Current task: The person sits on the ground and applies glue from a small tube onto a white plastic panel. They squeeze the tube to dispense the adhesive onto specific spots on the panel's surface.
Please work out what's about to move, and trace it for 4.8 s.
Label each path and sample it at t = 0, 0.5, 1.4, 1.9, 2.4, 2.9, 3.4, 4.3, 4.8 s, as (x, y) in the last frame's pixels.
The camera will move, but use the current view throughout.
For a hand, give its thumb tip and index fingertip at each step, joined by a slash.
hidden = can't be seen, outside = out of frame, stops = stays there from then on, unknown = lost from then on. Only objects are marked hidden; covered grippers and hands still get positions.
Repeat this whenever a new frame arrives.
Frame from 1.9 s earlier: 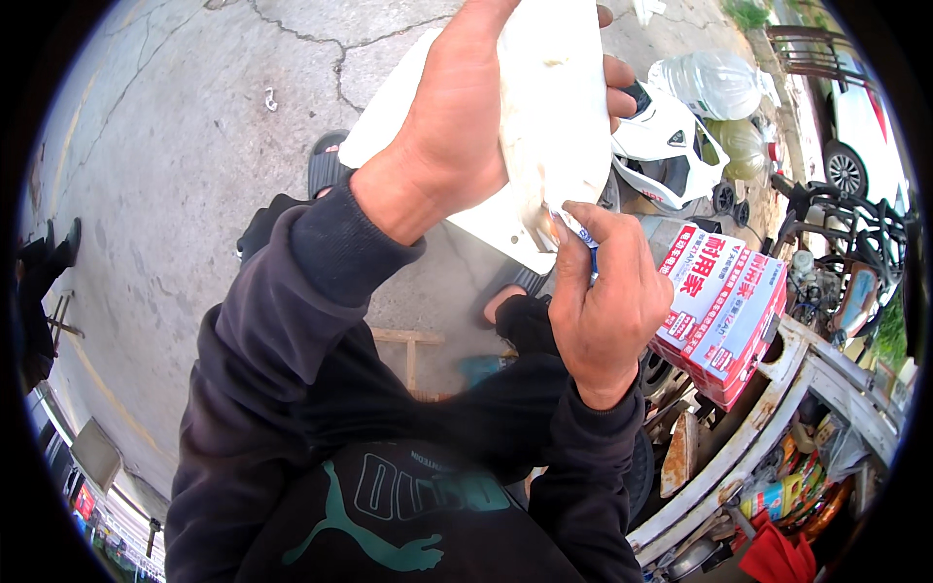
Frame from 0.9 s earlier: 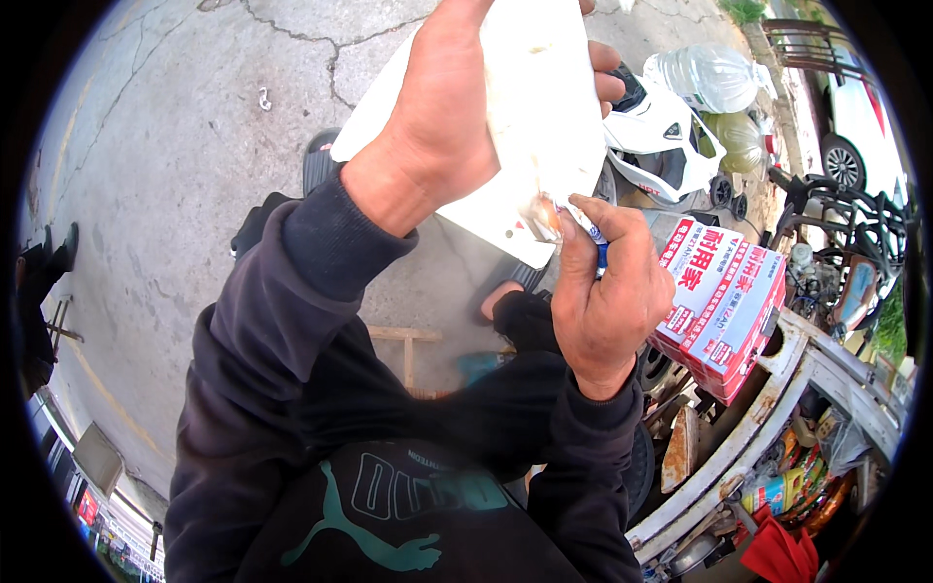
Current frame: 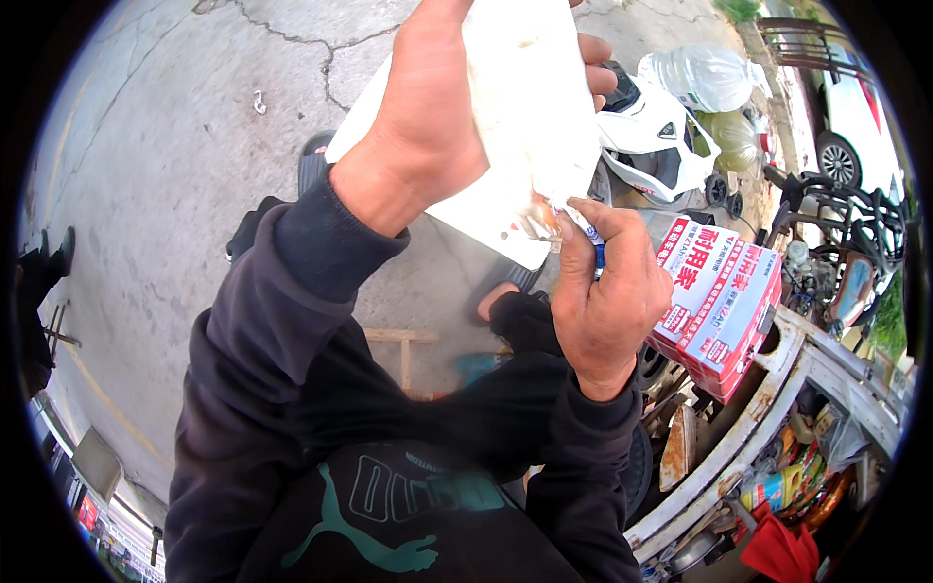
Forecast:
white plastic fairing panel: (531, 79) (525, 70) (483, 48) (468, 99) (494, 127) (492, 107) stops
red and white glue tube: (580, 222) (602, 229) (614, 218) (659, 252) (654, 263) (634, 266) (611, 284) (587, 294) (560, 282)
blue and white glue tube: (599, 252) (618, 263) hidden hidden hidden hidden hidden hidden hidden
small red cap: (515, 226) (515, 226) (515, 226) (515, 226) (528, 235) (542, 247) (560, 261) hidden hidden
left hand: outside outside outside (432, 82)/(476, 88) (480, 116)/(470, 135) (505, 216)/(498, 201) (554, 248)/(556, 250) (572, 316)/(587, 302) (508, 296)/(502, 288)
right hand: (567, 227)/(580, 207) (587, 236)/(598, 214) (611, 220)/(617, 209) (665, 253)/(647, 247) (660, 265)/(642, 253) (641, 267)/(623, 259) (618, 291)/(600, 274) (587, 271)/(567, 269) (557, 266)/(536, 274)

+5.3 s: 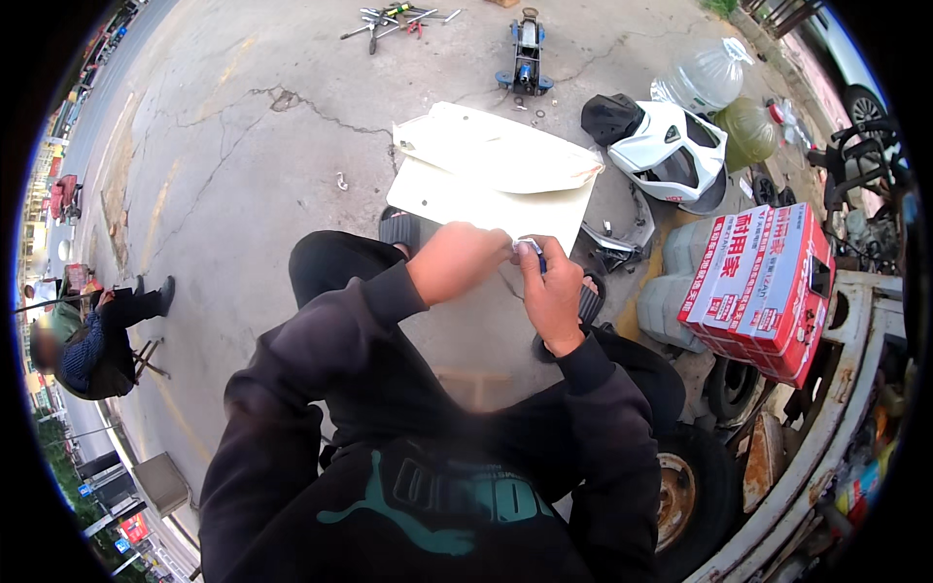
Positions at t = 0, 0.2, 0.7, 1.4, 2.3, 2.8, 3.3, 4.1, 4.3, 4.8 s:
blue and white glue tube: (539, 259) (546, 255) (564, 243) (561, 167) (556, 168) (553, 166) (554, 177) (549, 191) (579, 178) (612, 169)
left hand: (504, 256)/(501, 252) (505, 244)/(494, 236) (544, 230)/(562, 209) (537, 170)/(536, 165) (541, 174)/(534, 170) (537, 170)/(535, 159) (539, 167)/(522, 178) (531, 185)/(518, 187) (521, 174)/(498, 191) (512, 237)/(486, 229)
right hand: (521, 248)/(527, 245) (582, 223)/(565, 234) (604, 183)/(536, 194) (576, 160)/(562, 159) (574, 156)/(558, 164) (573, 161)/(554, 168) (565, 174)/(551, 177) (558, 187)/(546, 190) (587, 178)/(573, 178) (623, 168)/(610, 169)

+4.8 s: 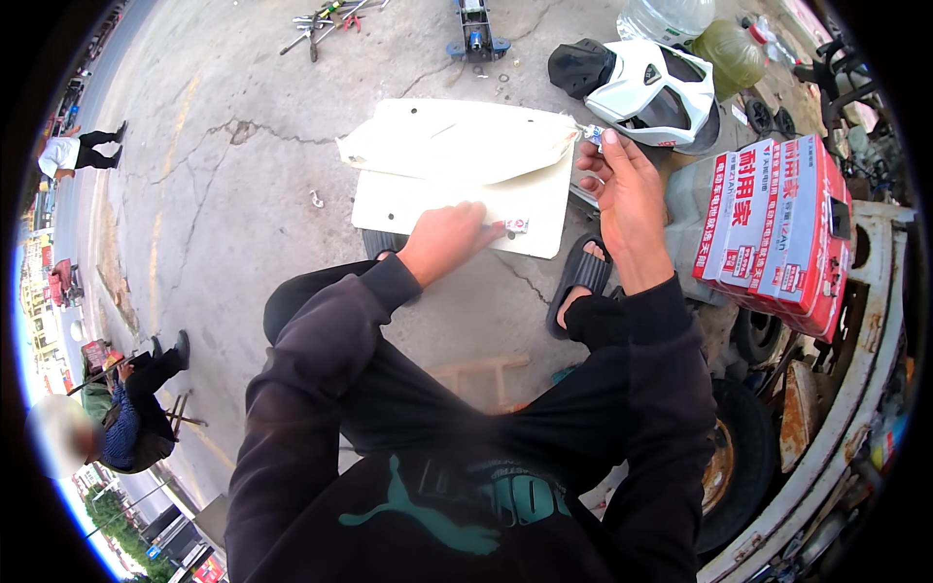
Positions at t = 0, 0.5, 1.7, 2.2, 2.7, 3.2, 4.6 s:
white plastic fairing panel: (459, 146) (458, 148) (408, 42) (407, 67) (377, 82) (372, 94) (386, 95)
blue and white glue tube: (595, 136) (586, 106) (592, 114) (648, 86) (481, 124) (454, 138) (470, 134)
left hand: (499, 228)/(469, 225) (456, 171)/(463, 200) (440, 118)/(481, 56) (323, 47)/outside (308, 54)/(379, 3) (309, 52)/(389, 8) (333, 56)/(400, 17)
right hand: (608, 133)/(592, 136) (594, 101)/(580, 101) (609, 111)/(582, 109) (660, 82)/(644, 74) (471, 138)/(477, 111) (450, 155)/(455, 132) (464, 141)/(469, 140)

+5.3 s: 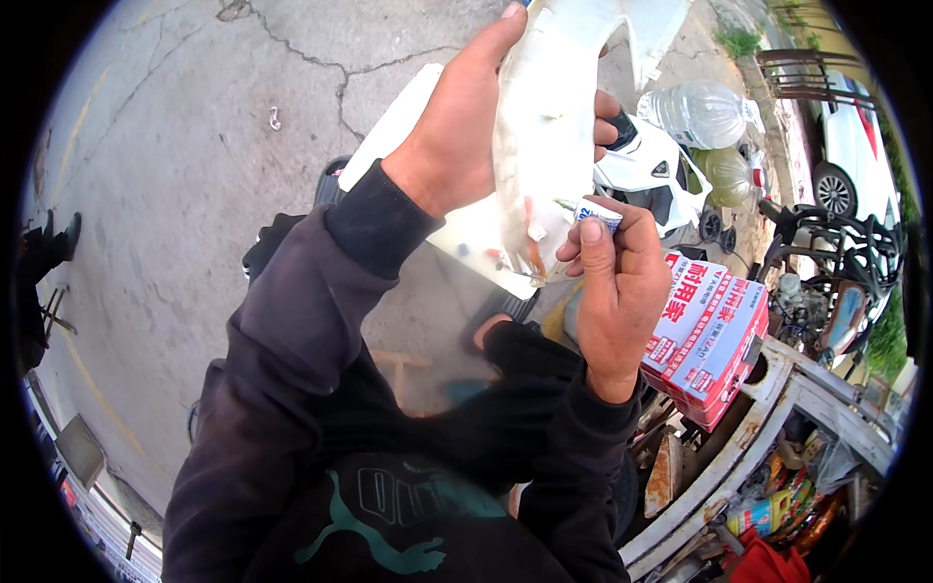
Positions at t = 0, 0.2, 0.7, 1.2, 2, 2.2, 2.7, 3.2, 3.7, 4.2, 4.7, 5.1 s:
white plastic fairing panel: (548, 117) (549, 119) (549, 117) (545, 115) (552, 127) (520, 123) (451, 107) (455, 79) (502, 149) stops
blue and white glue tube: (596, 216) (598, 218) (596, 220) (613, 223) (580, 234) (604, 209) (689, 287) (620, 450) (609, 476) (586, 493) (590, 504) (499, 477)
left hand: (504, 20)/(609, 66) (504, 20)/(611, 65) (509, 21)/(609, 65) (502, 19)/(609, 59) (516, 27)/(613, 72) (515, 37)/(561, 71) (440, 102)/(452, 104) (430, 89)/(431, 98) (596, 484)/(605, 465) (586, 502)/(588, 492) (603, 505)/(596, 501) (506, 483)/(505, 471)
right hand: (591, 215)/(586, 206) (591, 221)/(583, 214) (580, 222)/(587, 214) (622, 225)/(590, 209) (560, 239)/(580, 222) (605, 219)/(604, 206) (694, 292)/(675, 286) (622, 459)/(620, 439) (605, 486)/(618, 471) (579, 495)/(598, 480) (581, 512)/(599, 491) (508, 485)/(510, 469)

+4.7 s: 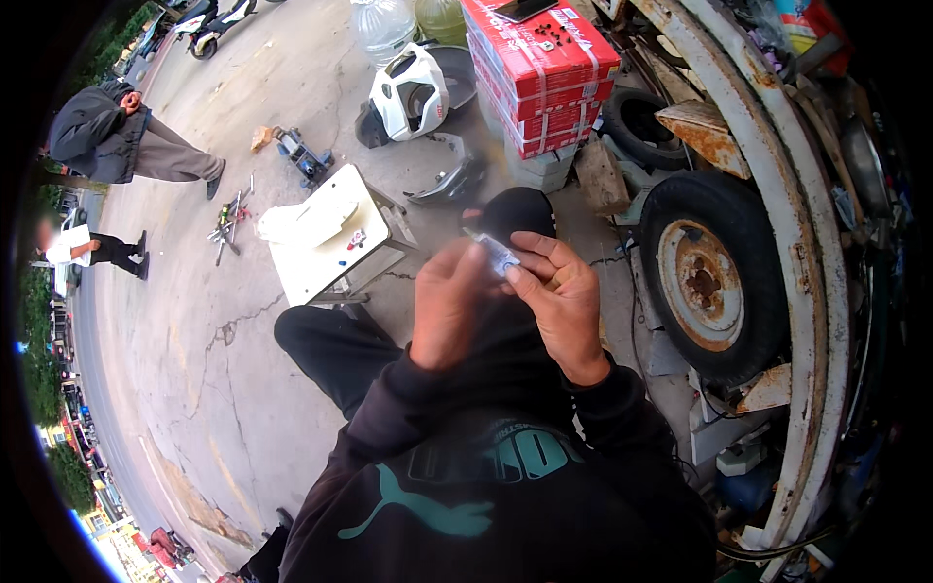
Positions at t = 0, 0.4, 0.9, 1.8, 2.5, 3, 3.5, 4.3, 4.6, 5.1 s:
blue and white glue tube: (496, 255) (425, 324) (388, 332) hidden hidden (349, 276) (394, 308) (371, 267) (363, 253) (346, 175)
left hand: (472, 244)/(490, 247) (428, 321)/(431, 316) (388, 342)/(378, 327) (387, 325)/(385, 318) (364, 313)/(357, 311) (341, 289)/(338, 285) (296, 272)/(304, 269) (357, 271)/(363, 263) (354, 259)/(358, 251) (325, 238)/(339, 245)
right hand: (511, 269)/(511, 237) (443, 322)/(436, 312) (403, 329)/(391, 323) (388, 321)/(400, 318) (368, 302)/(377, 291) (348, 267)/(356, 275) (387, 300)/(395, 302) (377, 279)/(375, 266) (367, 262)/(364, 251) (345, 178)/(350, 176)

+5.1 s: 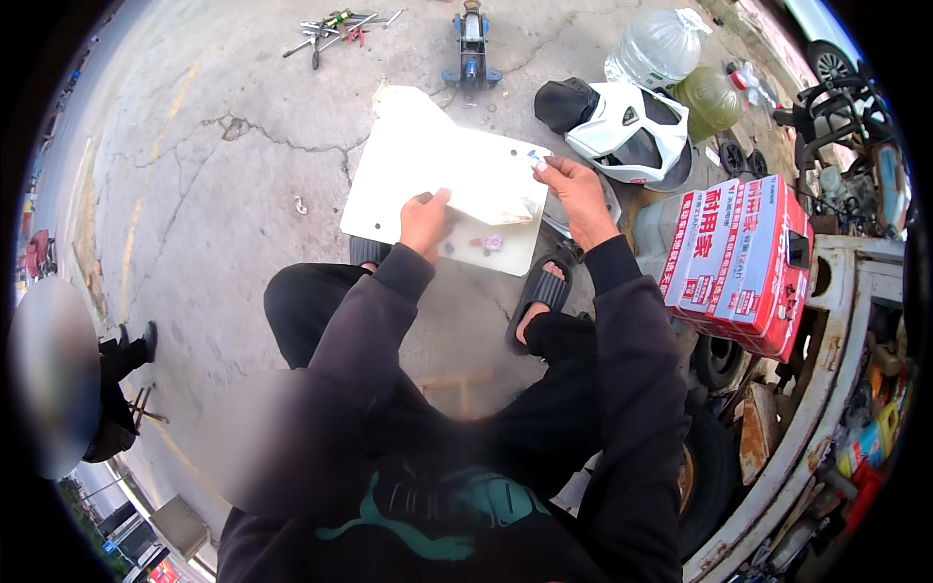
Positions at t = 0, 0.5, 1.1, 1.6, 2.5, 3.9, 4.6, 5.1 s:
white plastic fairing panel: (449, 165) (441, 108) (453, 86) (430, 102) (443, 128) (458, 121) stops
blue and white glue tube: (538, 160) (580, 130) (584, 110) (503, 130) (491, 174) (492, 184) stops
left hand: (446, 186)/(445, 197) (425, 142)/(435, 119) (419, 97)/(441, 77) (385, 97)/(440, 63) (387, 92)/(437, 65) (396, 90)/(441, 63) (398, 90)/(446, 64) (400, 85)/(453, 64)
right hand: (537, 166)/(535, 161) (590, 137)/(575, 122) (584, 111)/(584, 96) (499, 135)/(514, 105) (488, 180)/(504, 149) (487, 186)/(500, 169) (492, 192)/(498, 173) (497, 193)/(497, 172)

